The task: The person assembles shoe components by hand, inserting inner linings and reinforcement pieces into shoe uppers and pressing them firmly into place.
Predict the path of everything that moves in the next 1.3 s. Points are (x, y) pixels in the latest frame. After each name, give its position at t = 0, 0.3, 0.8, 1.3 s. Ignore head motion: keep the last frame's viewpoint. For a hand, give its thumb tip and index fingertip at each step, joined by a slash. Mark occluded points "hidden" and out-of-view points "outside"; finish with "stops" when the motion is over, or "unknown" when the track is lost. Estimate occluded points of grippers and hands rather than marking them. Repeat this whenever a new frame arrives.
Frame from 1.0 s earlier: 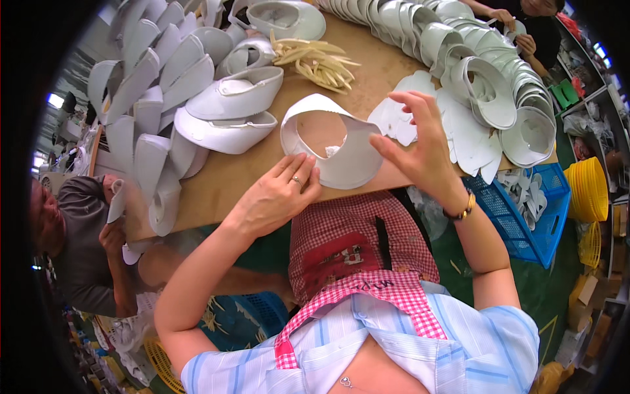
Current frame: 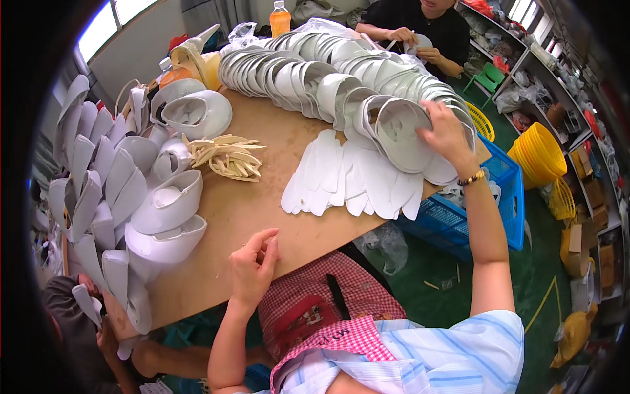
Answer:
white shoe upper: (406, 134) (401, 132) (382, 112) (387, 117)
left hand: (274, 241)/(275, 233) (276, 246)/(277, 235) (280, 249)/(281, 239) (355, 219)/(352, 185)
right hand: (419, 126)/(422, 112) (387, 110)/(377, 92) (367, 92)/(361, 78) (372, 85)/(348, 67)

